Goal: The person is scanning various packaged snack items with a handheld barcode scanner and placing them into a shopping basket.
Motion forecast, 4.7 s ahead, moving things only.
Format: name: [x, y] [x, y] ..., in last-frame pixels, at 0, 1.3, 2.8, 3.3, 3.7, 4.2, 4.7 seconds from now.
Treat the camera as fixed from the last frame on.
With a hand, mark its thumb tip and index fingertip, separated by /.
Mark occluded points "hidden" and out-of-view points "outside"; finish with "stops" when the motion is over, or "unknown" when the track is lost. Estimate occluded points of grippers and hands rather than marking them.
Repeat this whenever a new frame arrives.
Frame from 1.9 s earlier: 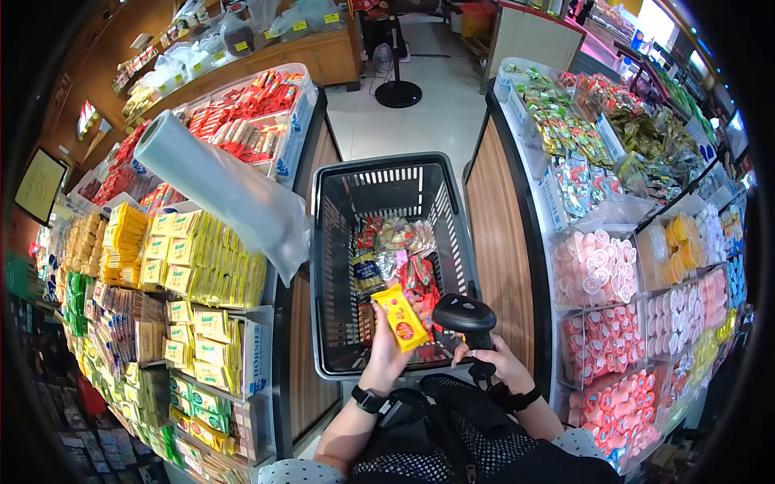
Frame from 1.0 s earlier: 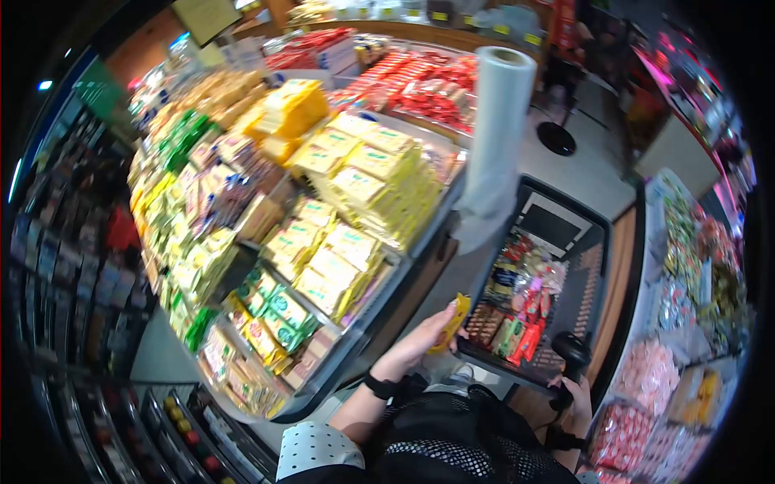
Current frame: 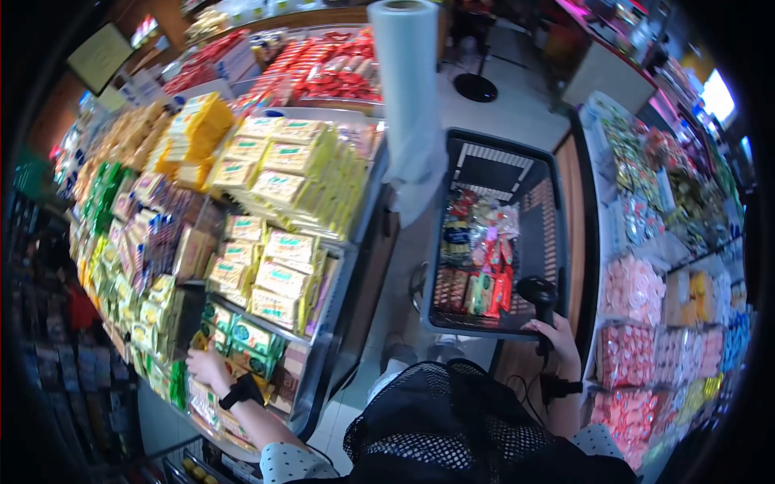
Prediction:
black handheld barcode scanner: [539, 300] [552, 288] [496, 309] [516, 301] [555, 293] [565, 284] [564, 288]
green snack packet: [483, 294] hidden [365, 282] [241, 347] [249, 350] stops
left hand: [210, 339]/[193, 351] [496, 280]/[491, 265] [385, 307]/[346, 283] [250, 347]/[224, 355] [304, 284]/[274, 269] [493, 274]/[487, 265] [491, 282]/[487, 269]
right hand: [537, 318]/[534, 317] [554, 312]/[553, 299] [489, 340]/[484, 333] [510, 323]/[510, 321] [542, 310]/[543, 307] [557, 305]/[559, 300] [559, 308]/[562, 301]

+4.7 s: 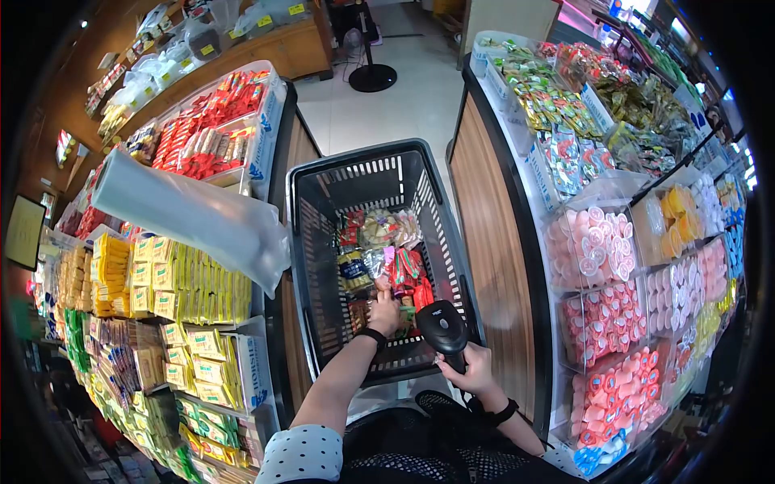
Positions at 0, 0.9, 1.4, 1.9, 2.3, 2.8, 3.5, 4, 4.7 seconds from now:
black handheld barcode scanner: [444, 332] [442, 331] [439, 357] [334, 421] [350, 401] [374, 370] [382, 359] [383, 356] [388, 344]
light green snack packet: [406, 315] [413, 297] [324, 343] [292, 395] [185, 433] [221, 428] stops
left hand: [397, 313]/[392, 299] [396, 306]/[392, 295] [335, 383]/[320, 349] [263, 434]/[239, 416] [177, 442]/[171, 447] [180, 427]/[180, 439] [316, 364]/[294, 340] [313, 367]/[300, 352] [317, 356]/[302, 342]
right hand: [440, 361]/[445, 348] [438, 360]/[445, 351] [440, 382]/[431, 381] [350, 451]/[342, 431] [362, 416]/[355, 414] [373, 385]/[372, 385] [380, 378]/[380, 374] [381, 374]/[380, 373] [383, 363]/[383, 358]

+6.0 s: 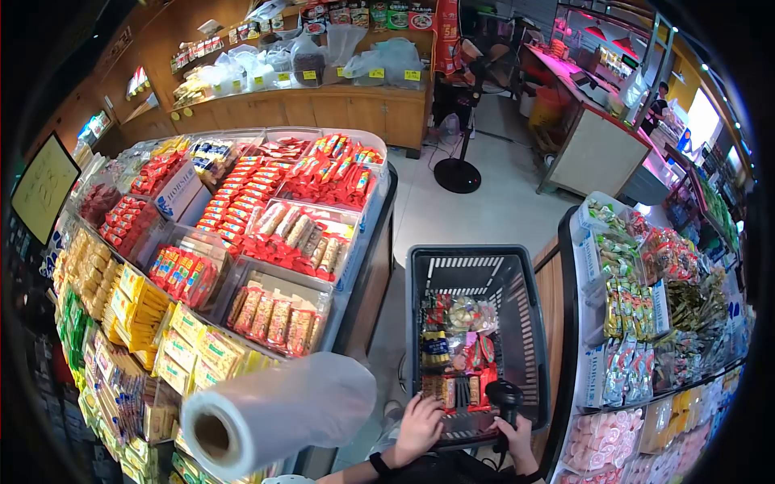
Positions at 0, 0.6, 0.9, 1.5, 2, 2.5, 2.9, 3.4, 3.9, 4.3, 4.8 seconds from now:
black handheld barcode scanner: [505, 401] [492, 385] [476, 326] [471, 263] [467, 239] [470, 247] [466, 248] [473, 225] [479, 219] stops
black shopping basket cart: [473, 339] [462, 326] [448, 280] [436, 234] stops
left hand: [441, 417]/[443, 409] [425, 404]/[427, 388] [416, 357]/[416, 337] [416, 277]/[410, 265] [316, 221]/[300, 206] [314, 231]/[305, 219] [315, 228]/[300, 217] [448, 230]/[439, 231] [440, 271]/[433, 273] [439, 270]/[433, 272] [436, 257]/[414, 262]
right hand: [499, 416]/[497, 418] [488, 398]/[484, 398] [472, 337]/[471, 343] [473, 264]/[469, 274] [475, 243]/[471, 252] [477, 249]/[471, 261] [475, 250]/[468, 264] [481, 227]/[472, 235] [485, 224]/[478, 229] stops

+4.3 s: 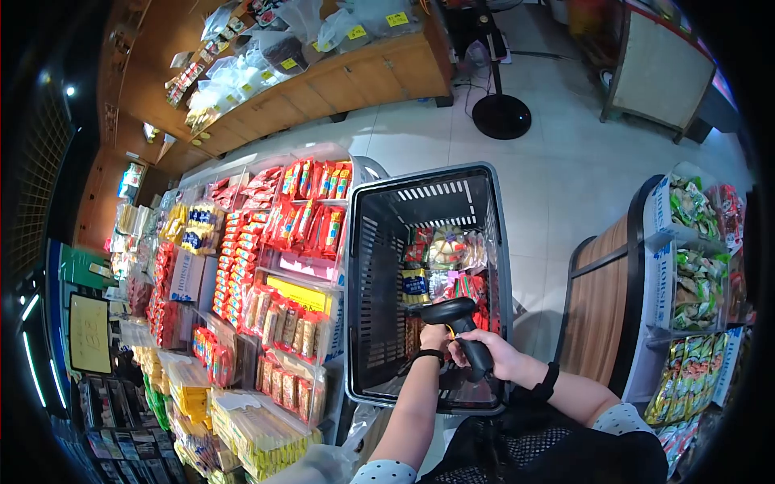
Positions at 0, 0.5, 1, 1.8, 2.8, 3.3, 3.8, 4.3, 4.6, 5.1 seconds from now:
black handheld barcode scanner: [455, 321] [450, 326] [449, 326] [444, 324] [450, 322] [463, 314] [455, 320] [457, 310] [445, 317] [429, 336]
red-ended sesame snack bar: hidden hidden [415, 289] [364, 309] [272, 325] stops
red-ended nut snack bar: [472, 363] [472, 363] [472, 363] [472, 363] [472, 363] [453, 351] [427, 334] [392, 310] [391, 327] [406, 323]
left hand: [446, 327]/[442, 327] [439, 314]/[417, 318] [402, 289]/[397, 290] [346, 326]/[338, 316] [337, 319]/[326, 310] [467, 335]/[466, 335] [464, 329]/[455, 329] [380, 303]/[384, 299] [371, 333]/[374, 313] [394, 335]/[393, 314]
right hand: [464, 333]/[451, 339] [458, 337]/[446, 345] [457, 340]/[445, 346] [452, 335]/[441, 343] [459, 331]/[446, 340] [471, 325]/[463, 338] [464, 333]/[452, 340] [465, 322]/[448, 327] [456, 327]/[441, 337] [434, 349]/[428, 359]

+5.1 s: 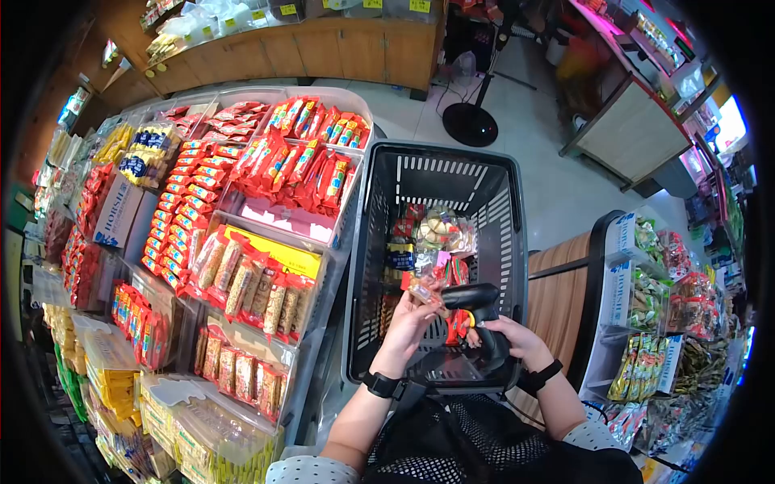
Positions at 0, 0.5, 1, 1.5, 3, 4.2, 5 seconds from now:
black handheld barcode scanner: [476, 305] [470, 327] [475, 330] [491, 305] [497, 281] [512, 296] [505, 314]
red-ended nut snack bar: [424, 294] [425, 305] [217, 262] [209, 264] stops
brown nut brittle packet: [402, 321] [402, 321] [402, 321] [402, 321] hidden [428, 278] [243, 394]
left hand: [436, 303]/[430, 280] [434, 320]/[423, 302] [216, 289]/[201, 275] [386, 266]/[374, 254] [411, 308]/[406, 303] [451, 292]/[433, 281] [255, 421]/[243, 408]
right hand: [483, 319]/[472, 330] [475, 341]/[464, 344] [480, 344]/[468, 346] [497, 314]/[481, 317] [505, 290]/[485, 295] [517, 307]/[499, 314] [511, 328]/[498, 338]

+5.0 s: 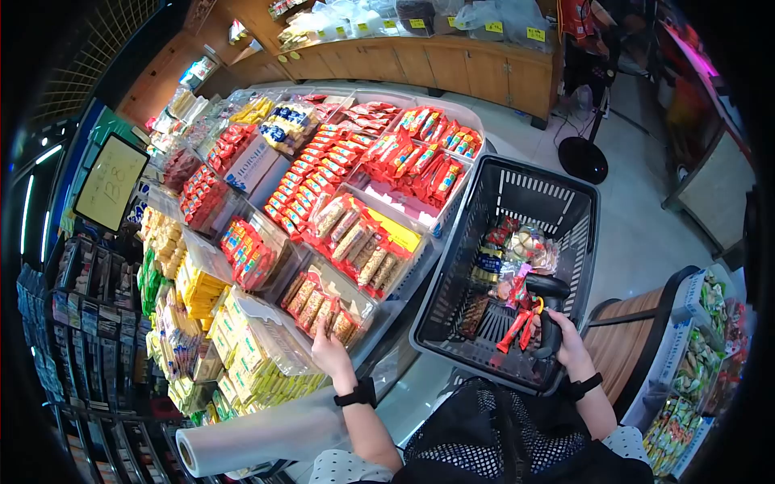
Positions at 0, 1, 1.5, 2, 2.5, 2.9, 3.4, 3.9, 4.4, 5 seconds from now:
black handheld barcode scanner: [547, 295] [561, 273] [563, 269] [555, 281] [535, 297] [534, 301] [538, 295] [549, 291] [562, 325] [584, 261]
black shopping basket cart: [512, 271] [512, 271] [512, 271] [512, 271] [512, 271] [512, 271] [512, 264] [513, 256] [514, 260] [530, 220]
brown nut brittle packet: [472, 316] hidden hidden [485, 262] [389, 290] [304, 317] [305, 296] stops
left hand: [328, 332]/[324, 318] [496, 290]/[493, 285] [494, 297]/[489, 291] [502, 267]/[500, 240] [401, 289]/[396, 267] [312, 316]/[298, 311] [382, 303]/[365, 294] [421, 298]/[415, 297] [419, 299]/[411, 294] [464, 248]/[447, 237]
right hand: [550, 308]/[538, 315] [561, 285]/[549, 287] [563, 281]/[552, 284] [559, 293]/[543, 297] [538, 310]/[529, 317] [535, 313]/[525, 316] [538, 305]/[530, 310] [545, 304]/[535, 309] [546, 339]/[548, 332] [577, 270]/[571, 275]

